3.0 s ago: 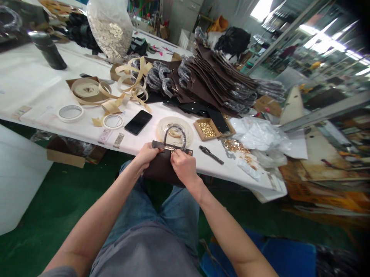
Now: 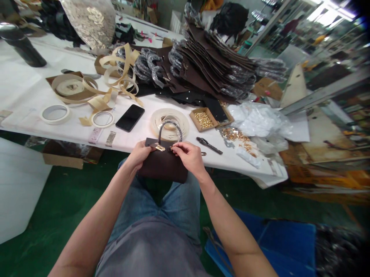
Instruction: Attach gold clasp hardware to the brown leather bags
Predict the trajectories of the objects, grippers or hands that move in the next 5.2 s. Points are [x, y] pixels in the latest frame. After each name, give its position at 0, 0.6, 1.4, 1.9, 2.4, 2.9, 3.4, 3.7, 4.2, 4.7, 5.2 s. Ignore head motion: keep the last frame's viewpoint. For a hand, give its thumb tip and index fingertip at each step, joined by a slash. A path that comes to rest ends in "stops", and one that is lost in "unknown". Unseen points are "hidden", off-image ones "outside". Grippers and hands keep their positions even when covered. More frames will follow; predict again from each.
brown leather bag panel with handle: [163, 162] [162, 163] [160, 163] [161, 162] [160, 162] [162, 161] [162, 161] [162, 162] [162, 161] [175, 171] [176, 178]
left hand: [160, 147]/[158, 147] [158, 147]/[157, 147] [159, 146]/[157, 146] [158, 149]/[157, 147] [158, 148]/[156, 147] [161, 146]/[158, 145] [159, 148]/[158, 146] [159, 149]/[157, 147] [161, 145]/[158, 145] [166, 179]/[169, 163] [165, 174]/[169, 174]
right hand: [174, 147]/[172, 148] [173, 148]/[171, 150] [170, 148]/[166, 149] [171, 151]/[166, 151] [170, 152]/[165, 153] [175, 152]/[169, 151] [172, 152]/[171, 155] [171, 152]/[171, 156] [175, 156]/[173, 156] [186, 165]/[192, 165] [186, 174]/[183, 173]

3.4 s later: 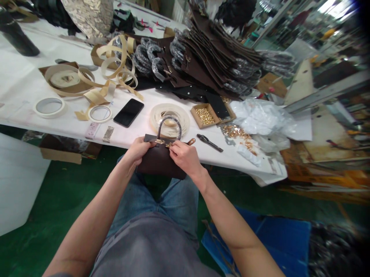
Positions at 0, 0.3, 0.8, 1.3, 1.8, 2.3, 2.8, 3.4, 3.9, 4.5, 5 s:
brown leather bag panel with handle: [161, 158] [161, 158] [161, 158] [174, 169] [175, 177] [178, 197] [195, 167] [193, 174] [199, 183] [189, 206] [186, 183]
left hand: [158, 144]/[157, 143] [158, 145]/[157, 144] [160, 142]/[158, 142] [165, 177]/[168, 160] [163, 172]/[167, 172] [173, 181]/[183, 178] [169, 162]/[170, 164] [173, 167]/[169, 162] [182, 173]/[179, 173] [187, 212]/[179, 214] outside/[213, 212]
right hand: [171, 148]/[171, 152] [171, 149]/[170, 153] [175, 153]/[172, 152] [186, 163]/[192, 163] [186, 173]/[182, 171] [195, 186]/[191, 186] [164, 201]/[172, 191] [141, 195]/[181, 173] [157, 201]/[183, 191] [181, 217]/[194, 205] unknown

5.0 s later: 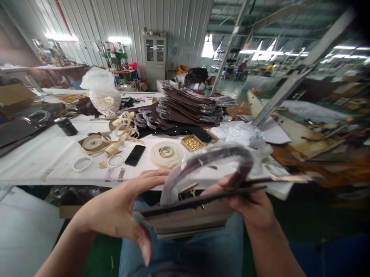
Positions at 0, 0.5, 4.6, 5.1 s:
brown leather bag panel with handle: [176, 189] [175, 183] hidden [171, 167]
left hand: [157, 247]/[171, 179] [167, 185]/[169, 160] unknown

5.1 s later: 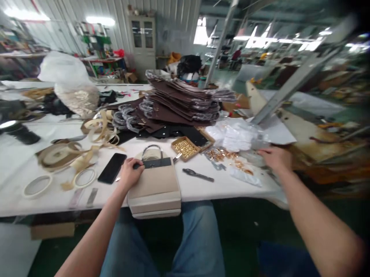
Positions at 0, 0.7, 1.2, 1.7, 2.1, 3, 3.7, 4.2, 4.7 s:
dark metal punch tool: [198, 175] [198, 175] [198, 175] [198, 175] [198, 175] [191, 169] [187, 157] [162, 157] [162, 158]
small metal backing plate: [259, 152] [154, 162] [153, 166] stops
right hand: [254, 144]/[252, 154] [154, 164]/[153, 165] [153, 163]/[150, 164] [153, 164]/[149, 165] [155, 165]/[148, 166] [172, 164]/[171, 160] [169, 142]/[173, 150] [140, 143]/[149, 156] [138, 146]/[147, 158]

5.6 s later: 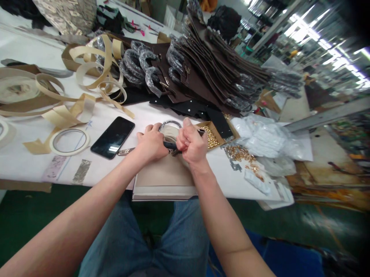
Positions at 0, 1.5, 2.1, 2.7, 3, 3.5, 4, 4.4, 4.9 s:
dark metal punch tool: [188, 142] [183, 147] [177, 136] [174, 139] [176, 139] [183, 147] [182, 146] [182, 149] [171, 142]
right hand: [188, 116]/[190, 141] [183, 130]/[184, 153] [180, 94]/[186, 117] [167, 100]/[177, 119] [171, 112]/[173, 133] [196, 111]/[192, 137] [175, 122]/[176, 141] [179, 127]/[181, 151] [172, 99]/[181, 123]

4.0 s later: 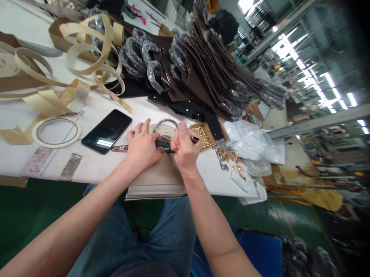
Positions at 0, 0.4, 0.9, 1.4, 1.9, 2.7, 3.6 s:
dark metal punch tool: [183, 145] [185, 150] [171, 141] [180, 151] [178, 140] [169, 143] [195, 143]
right hand: [178, 121]/[177, 141] [185, 128]/[182, 151] [176, 97]/[181, 122] [187, 131]/[181, 153] [185, 98]/[188, 122] [167, 105]/[175, 129] [194, 113]/[190, 138]

